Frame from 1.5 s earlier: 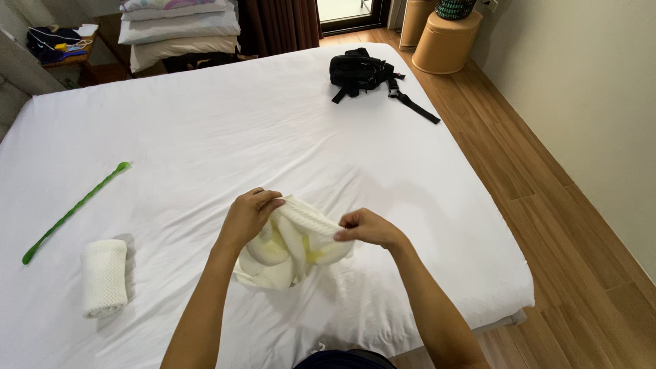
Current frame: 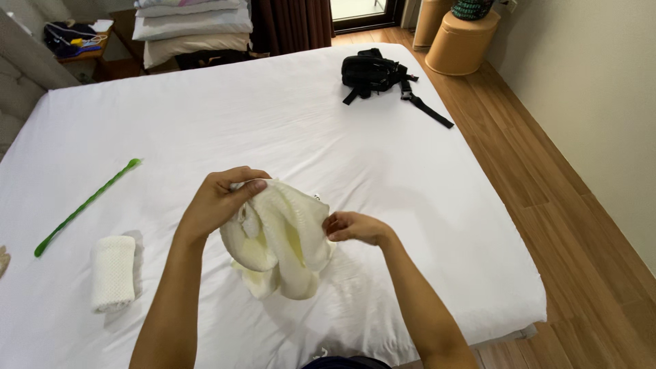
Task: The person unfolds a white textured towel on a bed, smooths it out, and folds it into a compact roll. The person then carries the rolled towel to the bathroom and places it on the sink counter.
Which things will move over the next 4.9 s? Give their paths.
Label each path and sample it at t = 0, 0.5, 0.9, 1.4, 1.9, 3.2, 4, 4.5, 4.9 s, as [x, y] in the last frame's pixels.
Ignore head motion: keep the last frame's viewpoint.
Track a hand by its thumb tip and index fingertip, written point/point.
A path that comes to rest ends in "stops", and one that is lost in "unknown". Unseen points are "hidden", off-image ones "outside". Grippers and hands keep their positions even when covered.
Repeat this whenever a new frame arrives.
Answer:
cream-white textured towel: [280, 238] [283, 245] [282, 243] [290, 255] [290, 249] [292, 230] stops
left hand: [265, 184]/[270, 181] [269, 194]/[274, 193] [268, 194]/[273, 192] [293, 216]/[294, 213] [285, 202]/[286, 201] [242, 167]/[242, 164] [231, 165]/[229, 161] [229, 174]/[231, 172] [227, 177]/[229, 175]
right hand: [330, 234]/[327, 226] [327, 220]/[317, 209] [311, 222]/[304, 199] [316, 229]/[304, 204] [301, 224]/[304, 211] [353, 215]/[356, 206] [362, 200]/[370, 197] [373, 173]/[371, 174] [371, 171]/[371, 171]

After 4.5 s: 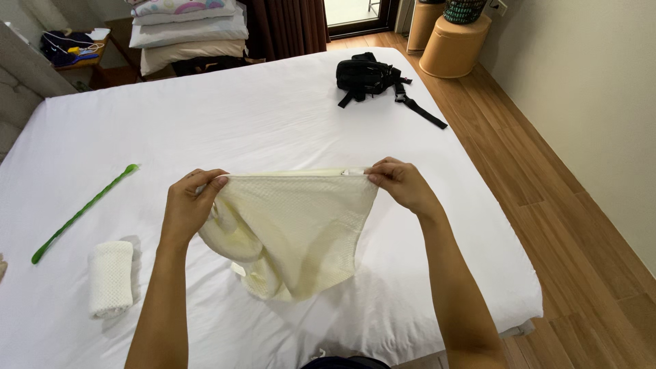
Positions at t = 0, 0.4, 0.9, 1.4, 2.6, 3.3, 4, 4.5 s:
cream-white textured towel: [290, 232] [290, 232] [293, 233] [302, 227] [285, 153] [300, 206] [305, 240] [305, 240]
left hand: [225, 177]/[227, 175] [223, 180]/[225, 178] [222, 179]/[222, 177] [252, 197]/[239, 171] [83, 113]/[91, 119] [181, 296]/[192, 286] [246, 322]/[251, 311] [275, 306]/[259, 293]
right hand: [369, 175]/[366, 176] [366, 173]/[366, 172] [362, 182]/[362, 178] [379, 156]/[374, 151] [443, 76]/[441, 74] [420, 239]/[411, 232] [389, 276]/[378, 267] [354, 285]/[355, 267]

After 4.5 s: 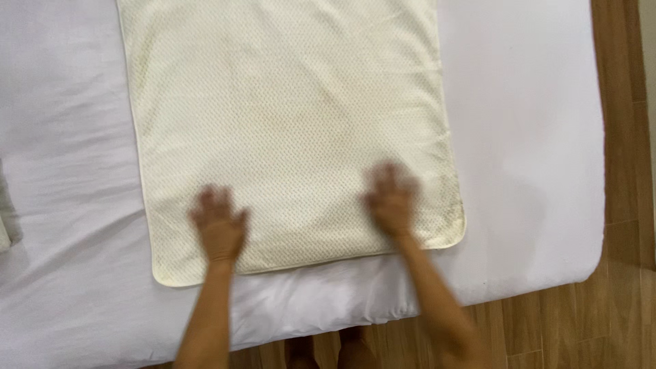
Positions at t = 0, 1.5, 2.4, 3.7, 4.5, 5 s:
left hand: [246, 210]/[223, 188] [278, 219]/[277, 202] [267, 159]/[249, 134] [210, 76]/[184, 53] [207, 40]/[173, 18] [249, 114]/[232, 94]
right hand: [355, 194]/[361, 171] [319, 230]/[320, 204] [292, 160]/[294, 135] [343, 49]/[350, 20] [405, 10]/outside [300, 115]/[302, 91]

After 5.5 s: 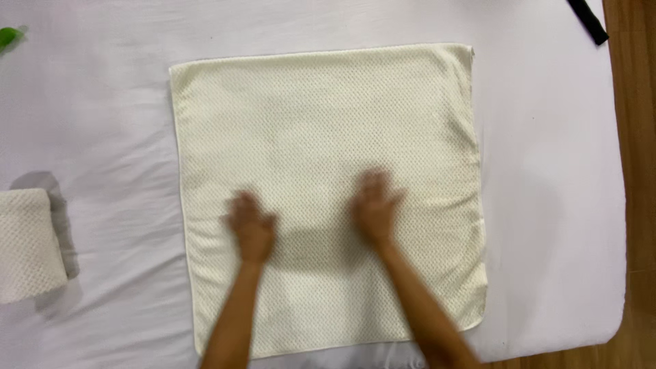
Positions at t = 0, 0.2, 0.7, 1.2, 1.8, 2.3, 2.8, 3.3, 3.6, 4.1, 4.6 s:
cream-white textured towel: [331, 195] [331, 195] [331, 195] [331, 195] [331, 195] [331, 195] [336, 197] [323, 187] [320, 176] [322, 160] [324, 165]
left hand: [273, 215]/[246, 195] [300, 239]/[284, 216] [250, 260]/[218, 249] [270, 301]/[253, 279] [310, 332]/[306, 305] [239, 363]/[248, 332] [203, 347]/[214, 333] [142, 262]/[145, 253] [152, 214]/[154, 211] [190, 210]/[183, 226] [176, 255]/[176, 253]
right hand: [351, 206]/[361, 182] [314, 240]/[317, 216] [404, 235]/[418, 213] [373, 279]/[378, 257] [327, 334]/[324, 309] [428, 346]/[433, 308] [472, 316]/[453, 300] [488, 219]/[489, 213] [482, 186]/[484, 183] [462, 177]/[482, 179] [484, 223]/[484, 225]

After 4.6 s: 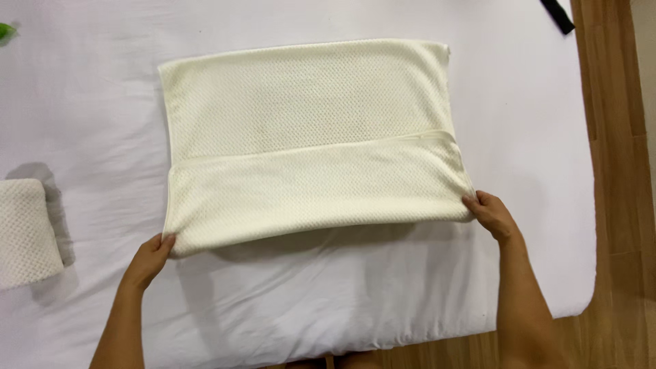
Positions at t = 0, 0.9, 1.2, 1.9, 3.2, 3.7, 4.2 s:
cream-white textured towel: [313, 146] [316, 210] [317, 216] [313, 207] stops
left hand: [174, 235]/[173, 236] [224, 241]/[219, 217] [201, 246]/[200, 241] [293, 235]/[275, 214] [264, 268]/[248, 242] [228, 274]/[208, 252] [191, 276]/[181, 283]
right hand: [462, 197]/[464, 201] [416, 221]/[418, 202] [439, 218]/[438, 216] [322, 226]/[326, 205] [365, 246]/[372, 220] [400, 235]/[405, 215] [444, 230]/[463, 222]

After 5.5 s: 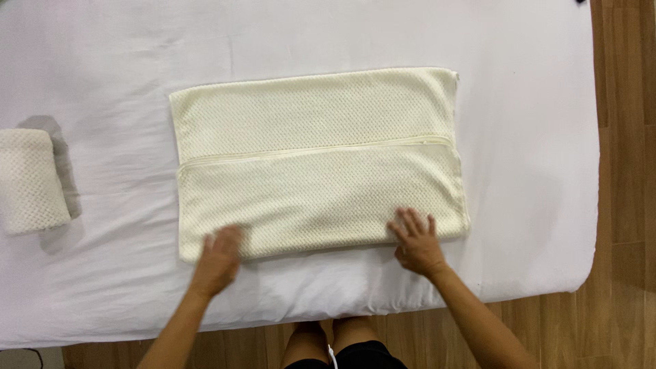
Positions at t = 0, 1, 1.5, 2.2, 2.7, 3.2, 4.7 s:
cream-white textured towel: [320, 164] [318, 161] [320, 212] [317, 192] [319, 194] [326, 188] [326, 188]
left hand: [230, 253]/[237, 229] [212, 245]/[230, 225] [198, 291]/[219, 287] [176, 174]/[180, 173] [184, 164]/[187, 167] [313, 190]/[303, 167] [253, 184]/[217, 160]
right hand: [402, 244]/[393, 219] [419, 214]/[399, 201] [432, 264]/[413, 262] [446, 160]/[436, 154] [444, 148]/[438, 145] [315, 190]/[320, 167] [276, 196]/[284, 171]

